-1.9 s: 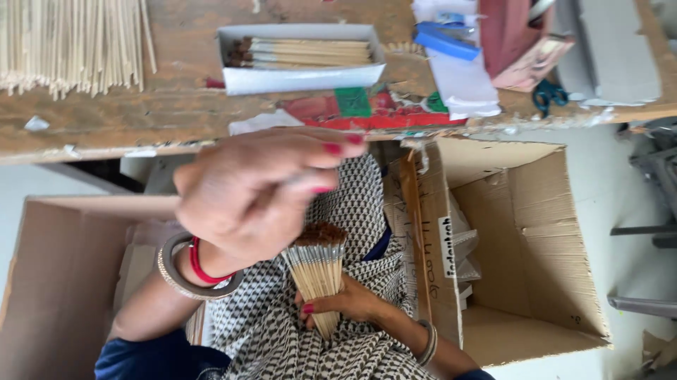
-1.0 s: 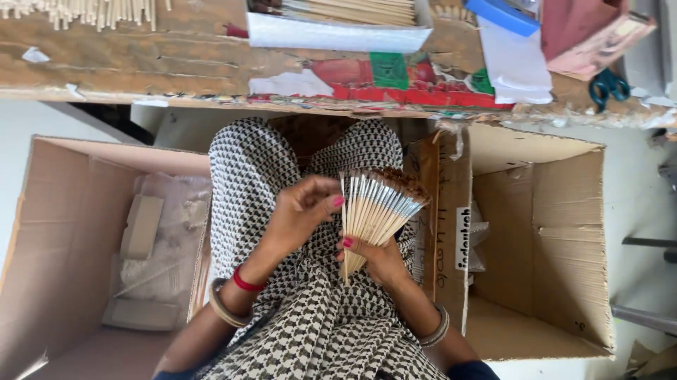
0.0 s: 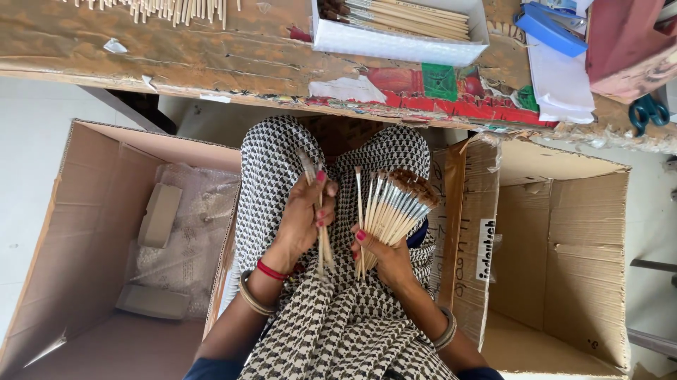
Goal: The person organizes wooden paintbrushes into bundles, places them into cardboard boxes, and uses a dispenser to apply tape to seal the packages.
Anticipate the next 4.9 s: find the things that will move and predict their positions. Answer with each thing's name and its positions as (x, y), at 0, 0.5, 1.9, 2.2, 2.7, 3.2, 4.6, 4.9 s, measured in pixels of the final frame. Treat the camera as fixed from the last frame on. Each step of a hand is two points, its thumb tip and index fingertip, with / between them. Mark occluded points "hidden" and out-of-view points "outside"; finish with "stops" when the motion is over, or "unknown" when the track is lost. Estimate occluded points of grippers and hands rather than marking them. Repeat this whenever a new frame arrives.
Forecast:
bundle of wooden paintbrushes: (389, 214) (388, 215) (389, 216) (389, 214) (390, 214) (380, 213) (374, 212) (373, 212)
left hand: (320, 175)/(332, 184) (350, 186)/(359, 192) (336, 177)/(351, 183) (353, 190)/(357, 199) (346, 185)/(352, 197) (362, 194)/(364, 193) (371, 198)/(368, 185) (353, 186)/(347, 181)

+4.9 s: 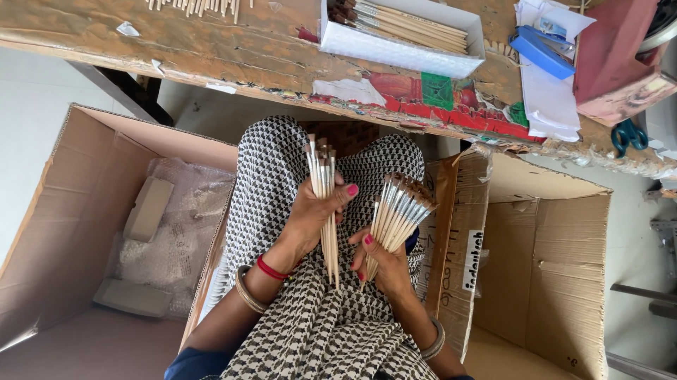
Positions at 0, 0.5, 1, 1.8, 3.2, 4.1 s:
bundle of wooden paintbrushes: (370, 217) (362, 216) (354, 209) (355, 211) (321, 221) (347, 215)
left hand: (352, 191)/(347, 186) (364, 197)/(360, 185) (346, 181)/(339, 178) (356, 187)/(349, 184) (345, 216)/(339, 211) (364, 210)/(358, 197)

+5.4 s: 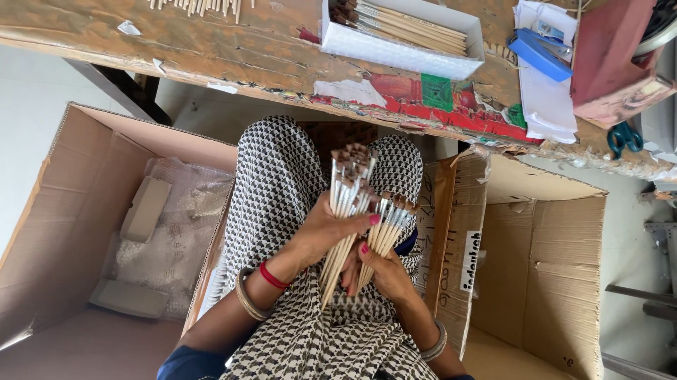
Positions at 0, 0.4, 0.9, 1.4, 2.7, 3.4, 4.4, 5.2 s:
bundle of wooden paintbrushes: (347, 220) (335, 214) (330, 215) (346, 224) (282, 227) (177, 11) (186, 90) (205, 33)
white paper sheet: hidden hidden hidden hidden hidden hidden (526, 122) (371, 47)
left hand: (370, 218)/(372, 199) (361, 210)/(357, 191) (358, 209)/(355, 198) (378, 224)/(376, 207) (297, 226)/(294, 204) (247, 16)/outside (275, 67)/(255, 61) (273, 21)/outside
right hand: (366, 246)/(349, 257) (371, 250)/(353, 273) (372, 255)/(354, 279) (375, 256)/(354, 288) outside (560, 344)/(527, 340) (573, 95)/(565, 97) (404, 49)/(406, 49)

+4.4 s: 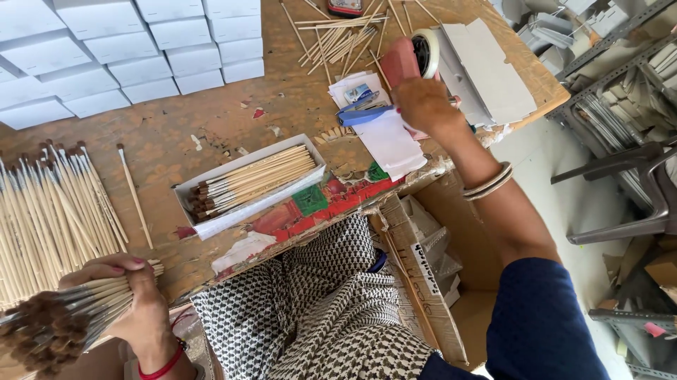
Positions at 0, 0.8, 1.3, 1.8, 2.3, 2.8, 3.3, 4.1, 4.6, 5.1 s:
bundle of wooden paintbrushes: (79, 311) (55, 267) (257, 157) (245, 182) (246, 187) (210, 204) (249, 196) stops
white paper sheet: (389, 139) (214, 191) (259, 189) hidden hidden hidden hidden hidden hidden hidden
white paper sheet: hidden (368, 145) (368, 145) (368, 145) (368, 145) (368, 145) (384, 139) (324, 214) (227, 174) (245, 183)
left hand: (143, 256)/(118, 272) (105, 247)/(77, 247) (250, 182)/(237, 154) (258, 195)/(237, 163) (236, 197)/(211, 168) (278, 186)/(278, 165) (374, 185)/(378, 152) (305, 208)/(314, 200) (168, 189)/(149, 181) (216, 198)/(219, 171)
right hand: (407, 103)/(403, 106) (243, 174)/(244, 176) (288, 180)/(279, 175) (265, 218)/(250, 157) (276, 204)/(257, 159) (464, 289)/(454, 302) (386, 135)/(385, 134) (326, 211)/(324, 183) (288, 140)/(295, 146) (298, 155)/(311, 160)

